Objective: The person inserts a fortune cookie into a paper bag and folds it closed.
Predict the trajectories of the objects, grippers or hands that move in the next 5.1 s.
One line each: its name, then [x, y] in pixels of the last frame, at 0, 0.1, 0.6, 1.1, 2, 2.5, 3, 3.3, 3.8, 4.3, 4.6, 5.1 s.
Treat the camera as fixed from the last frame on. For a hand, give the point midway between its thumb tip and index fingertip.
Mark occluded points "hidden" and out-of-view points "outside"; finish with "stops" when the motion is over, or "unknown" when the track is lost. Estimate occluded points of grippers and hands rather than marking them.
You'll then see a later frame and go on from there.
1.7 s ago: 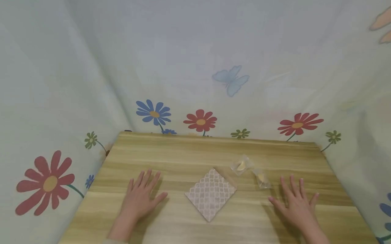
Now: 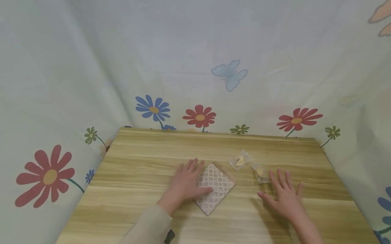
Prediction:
patterned paper bag: [211, 188] [211, 188] [213, 188] [210, 187] [203, 183] [203, 182] [203, 184] [202, 185] [203, 183] [204, 180] stops
left hand: [204, 173] [206, 173] [216, 178] [215, 181] [208, 183] [209, 179] [209, 182] [206, 183] [206, 180] [207, 177] stops

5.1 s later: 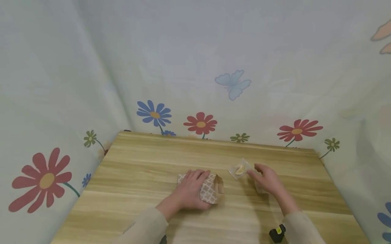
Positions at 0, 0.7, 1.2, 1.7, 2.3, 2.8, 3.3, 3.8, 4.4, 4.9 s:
wrapped fortune cookie: [241, 169] [239, 170] [237, 169] [235, 164] [233, 166] [229, 170] [224, 182] [224, 187] [223, 188] [219, 186]
right hand: [245, 166] [240, 166] [236, 164] [233, 161] [229, 162] [226, 167] [221, 179] [221, 184] [219, 185] [217, 183]

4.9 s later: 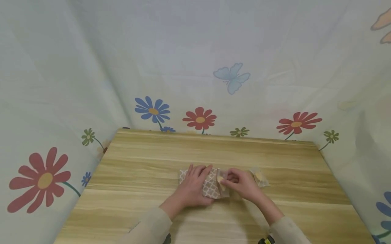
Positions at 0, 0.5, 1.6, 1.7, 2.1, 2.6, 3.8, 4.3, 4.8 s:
patterned paper bag: [205, 184] [207, 181] [211, 179] stops
right hand: [218, 178] [220, 174] [222, 171] [225, 170] [224, 174] [225, 173] [252, 168] [259, 169] [255, 171]

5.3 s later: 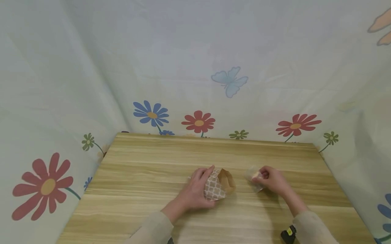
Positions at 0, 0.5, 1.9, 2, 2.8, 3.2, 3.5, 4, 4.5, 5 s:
patterned paper bag: [213, 185] [212, 185] [214, 185] [214, 186] [213, 186] [214, 184] [216, 183] [217, 188] [217, 191] [217, 194]
wrapped fortune cookie: [256, 178] [253, 177] [235, 174] [233, 174] [224, 176] [221, 178] [221, 178] hidden hidden hidden
left hand: [210, 182] [210, 182] [211, 182] [212, 182] [212, 181] [212, 180] [213, 180] [213, 174] [212, 170] [210, 171]
right hand: [251, 175] [248, 176] [232, 175] [230, 174] [222, 177] [228, 172] [228, 175] [227, 174] [226, 171] [224, 169]

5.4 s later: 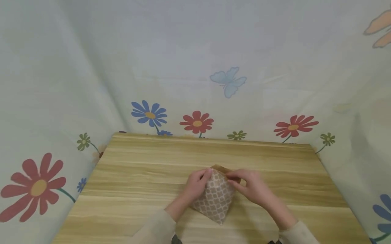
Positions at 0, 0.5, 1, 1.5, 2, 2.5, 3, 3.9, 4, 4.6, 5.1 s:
right hand: [223, 177] [221, 179] [219, 182] [230, 173] [228, 177] [225, 177] [225, 178] stops

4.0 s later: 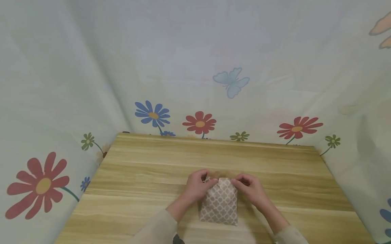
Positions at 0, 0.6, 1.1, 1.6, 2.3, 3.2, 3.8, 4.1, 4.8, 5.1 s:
left hand: [211, 179] [209, 178] [207, 175] [204, 173] [205, 175] [205, 176] [205, 177] [206, 178] [210, 179] [212, 180]

